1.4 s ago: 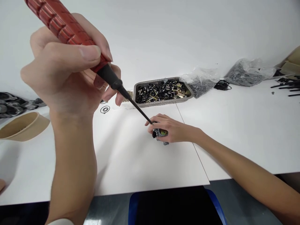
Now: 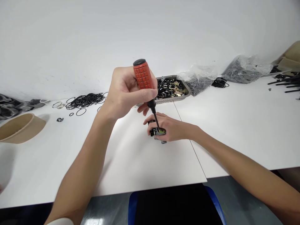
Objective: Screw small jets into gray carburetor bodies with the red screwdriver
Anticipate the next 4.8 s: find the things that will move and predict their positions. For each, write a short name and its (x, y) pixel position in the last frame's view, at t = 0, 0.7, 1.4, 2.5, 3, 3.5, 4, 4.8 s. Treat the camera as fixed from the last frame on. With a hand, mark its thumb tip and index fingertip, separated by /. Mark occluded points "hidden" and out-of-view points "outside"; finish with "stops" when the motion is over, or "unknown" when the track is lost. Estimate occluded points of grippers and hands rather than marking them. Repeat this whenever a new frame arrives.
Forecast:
red-handled screwdriver: (148, 91) (150, 93) (152, 93) (154, 95) (142, 86) (140, 82) (146, 88) (157, 95)
left hand: (154, 94)/(154, 97) (157, 96)/(156, 95) (159, 96)/(158, 97) (161, 97)/(160, 97) (152, 90)/(150, 93) (156, 86)/(150, 89) (155, 92)/(155, 92) (164, 98)/(163, 97)
right hand: (157, 135)/(151, 135) (156, 136)/(149, 132) (156, 135)/(150, 133) (156, 136)/(150, 133) (159, 133)/(156, 126) (160, 131)/(160, 127) (162, 143)/(148, 128) (159, 142)/(149, 131)

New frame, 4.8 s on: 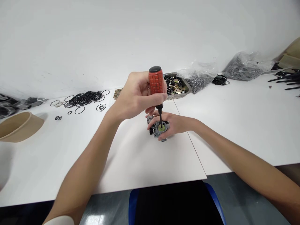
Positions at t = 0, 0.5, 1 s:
left hand: (165, 97)/(164, 96) (165, 96)/(163, 97) (164, 103)/(178, 79)

